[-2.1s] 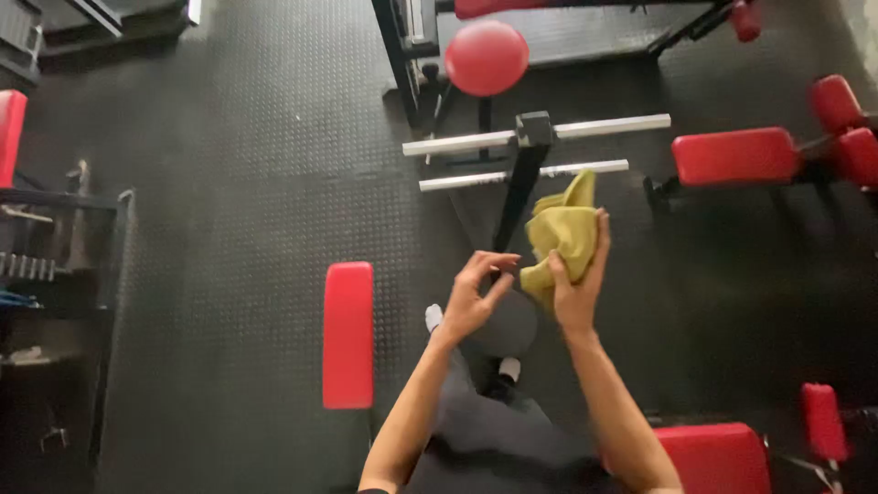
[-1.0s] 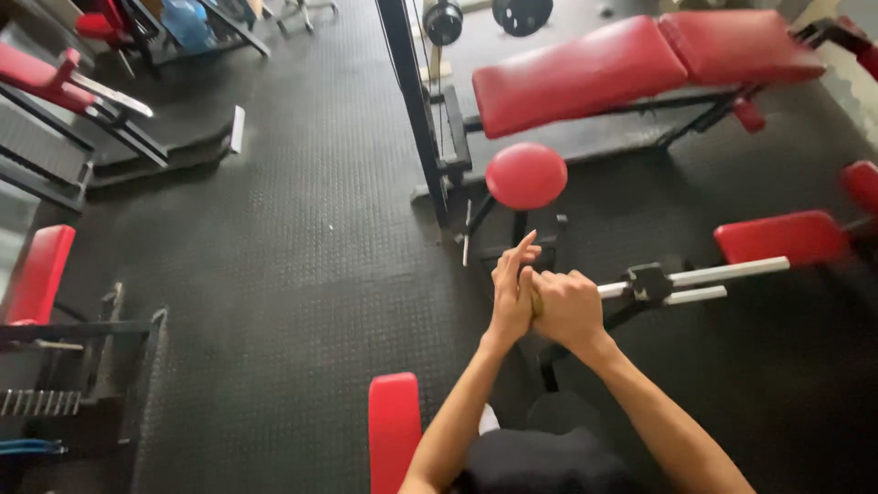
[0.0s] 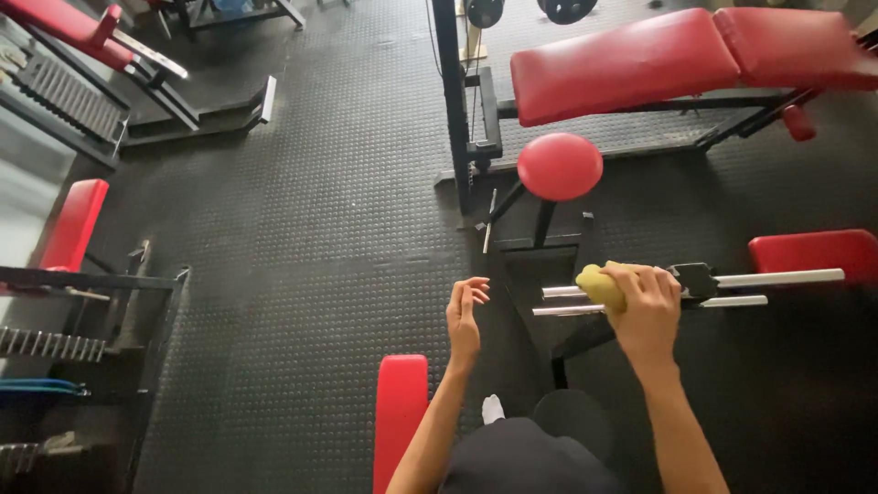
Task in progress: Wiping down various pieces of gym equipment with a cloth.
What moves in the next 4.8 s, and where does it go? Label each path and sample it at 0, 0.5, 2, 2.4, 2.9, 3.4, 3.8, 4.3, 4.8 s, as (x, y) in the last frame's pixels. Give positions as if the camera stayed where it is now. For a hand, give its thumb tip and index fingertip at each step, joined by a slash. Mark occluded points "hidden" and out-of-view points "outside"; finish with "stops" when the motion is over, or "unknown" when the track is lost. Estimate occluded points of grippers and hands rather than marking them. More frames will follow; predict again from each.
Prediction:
yellow-green cleaning cloth: (605, 284) (587, 339) (675, 292) (691, 287) (510, 390) (502, 391) (474, 382) (482, 379) (437, 359)
left hand: (466, 287)/(487, 283) (579, 298)/(589, 276) (610, 286)/(603, 276) (611, 293)/(603, 288) (616, 292)/(629, 277) (482, 350)/(483, 349) (453, 343)/(457, 348) (472, 349)/(488, 342) (425, 321)/(436, 335)
right hand: (612, 308)/(601, 272) (596, 377)/(583, 331) (680, 250)/(675, 251) (673, 298)/(685, 290) (534, 384)/(527, 374) (482, 400)/(489, 317) (496, 402)/(487, 365) (482, 379)/(487, 360) (455, 341)/(446, 340)

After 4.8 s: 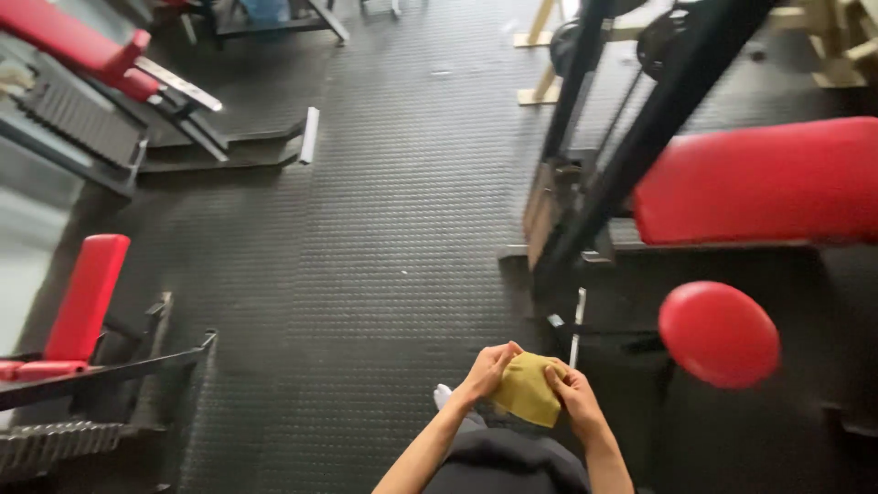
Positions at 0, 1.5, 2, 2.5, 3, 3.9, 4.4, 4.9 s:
yellow-green cleaning cloth: (528, 388) (455, 142) (361, 67) (294, 50) (261, 9) outside outside outside
left hand: (513, 349)/(522, 361) (451, 136)/(456, 141) (350, 68)/(337, 60) (286, 45)/(282, 40) (245, 12)/(249, 3) outside outside outside
right hand: (547, 370)/(534, 366) (463, 127)/(462, 122) (366, 52)/(366, 48) (284, 41)/(284, 37) outside outside outside outside

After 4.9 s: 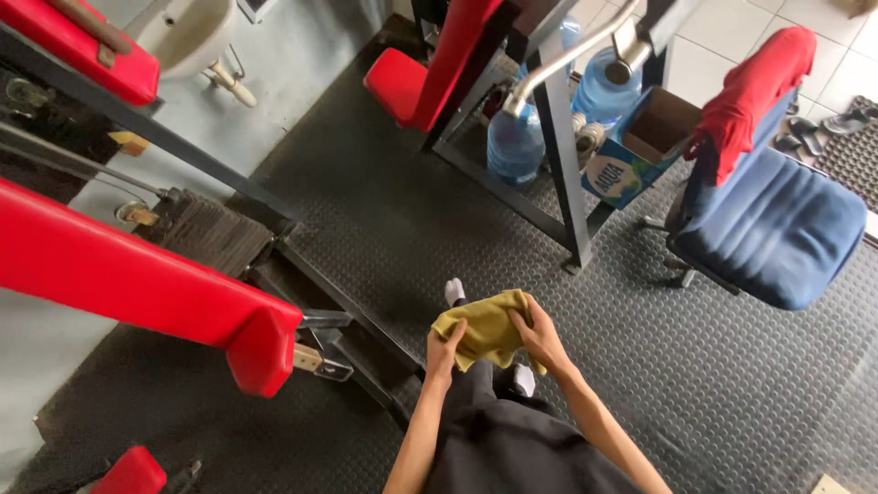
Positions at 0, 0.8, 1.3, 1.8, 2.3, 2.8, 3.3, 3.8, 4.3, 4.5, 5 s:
yellow-green cleaning cloth: (484, 329) (349, 163) (353, 133) outside outside outside outside outside outside outside outside
left hand: (469, 318)/(464, 316) (336, 147)/(343, 148) (334, 136)/(336, 130) outside outside outside outside outside outside outside outside
right hand: (510, 315)/(511, 293) (344, 165)/(342, 136) (328, 43)/(317, 39) outside outside outside outside outside outside outside outside/(408, 4)

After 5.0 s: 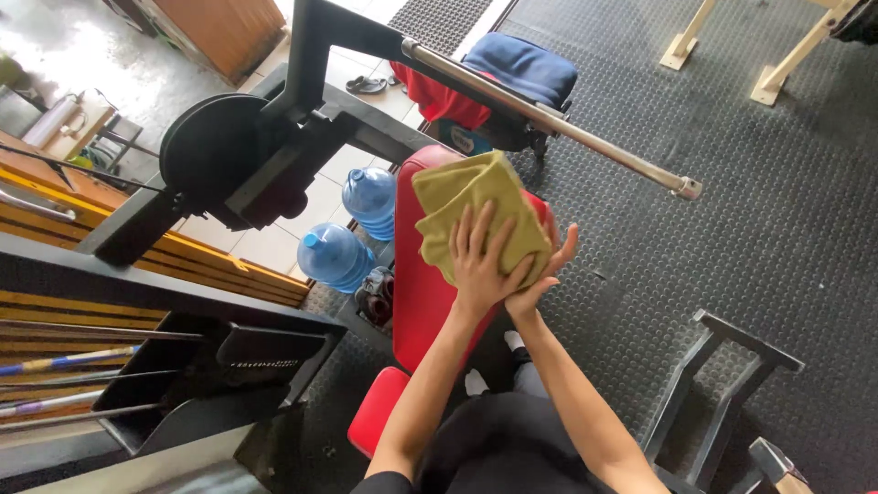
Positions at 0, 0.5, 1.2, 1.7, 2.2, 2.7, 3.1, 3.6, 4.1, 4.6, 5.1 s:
yellow-green cleaning cloth: (480, 220) (429, 244) (420, 288) (464, 197) (422, 297) (413, 256) (452, 244) (463, 239) (457, 277) (455, 204) (422, 297)
left hand: (536, 254)/(516, 218) (469, 250)/(428, 218) (423, 275)/(392, 265) (517, 219)/(476, 168) (429, 286)/(401, 270) (391, 232)/(383, 215) (505, 263)/(472, 222) (527, 259)/(523, 237) (512, 292)/(480, 274) (529, 253)/(500, 196) (439, 286)/(407, 275)
right hand: (557, 279)/(575, 229) (500, 252)/(541, 212) (504, 262)/(546, 221) (510, 267)/(546, 223) (509, 261)/(544, 219) (503, 262)/(543, 221) (544, 254)/(544, 207) (575, 203)/(537, 130) (499, 200)/(503, 164) (525, 209)/(499, 146) (528, 205)/(502, 151)

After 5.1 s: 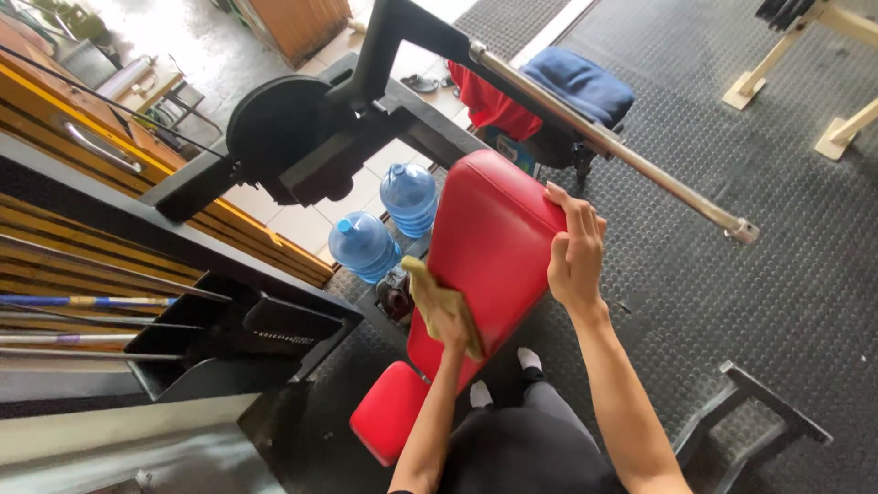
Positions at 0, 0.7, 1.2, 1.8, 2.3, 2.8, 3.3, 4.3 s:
yellow-green cleaning cloth: (442, 306) (487, 258) (462, 316) (477, 171) (452, 312) (475, 173) (466, 290) (464, 292)
left hand: (460, 298)/(430, 282) (537, 284)/(524, 238) (504, 343)/(482, 310) (535, 153)/(479, 107) (469, 311)/(443, 287) (552, 167)/(540, 153) (493, 303)/(470, 271) (499, 308)/(480, 275)
right hand: (565, 242)/(547, 183) (578, 258)/(544, 208) (547, 224)/(538, 207) (564, 265)/(543, 203) (574, 241)/(553, 207) (571, 245)/(574, 204) (576, 232)/(573, 201) (581, 239)/(572, 208)

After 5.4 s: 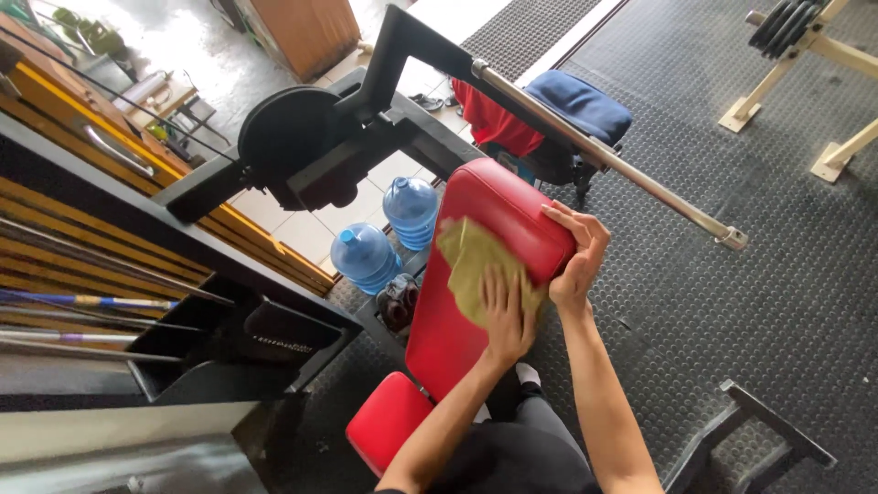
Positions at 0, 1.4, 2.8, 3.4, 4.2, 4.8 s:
yellow-green cleaning cloth: (487, 272) (468, 311) (428, 351) (470, 301) (449, 335) (466, 202)
left hand: (535, 306)/(520, 271) (523, 336)/(493, 305) (411, 329)/(400, 331) (513, 341)/(508, 300) (494, 366)/(464, 336) (518, 186)/(502, 165)
right hand: (583, 260)/(572, 217) (578, 244)/(558, 222) (575, 232)/(548, 225) (564, 229)/(540, 223) (557, 228)/(533, 225) (581, 235)/(587, 198)

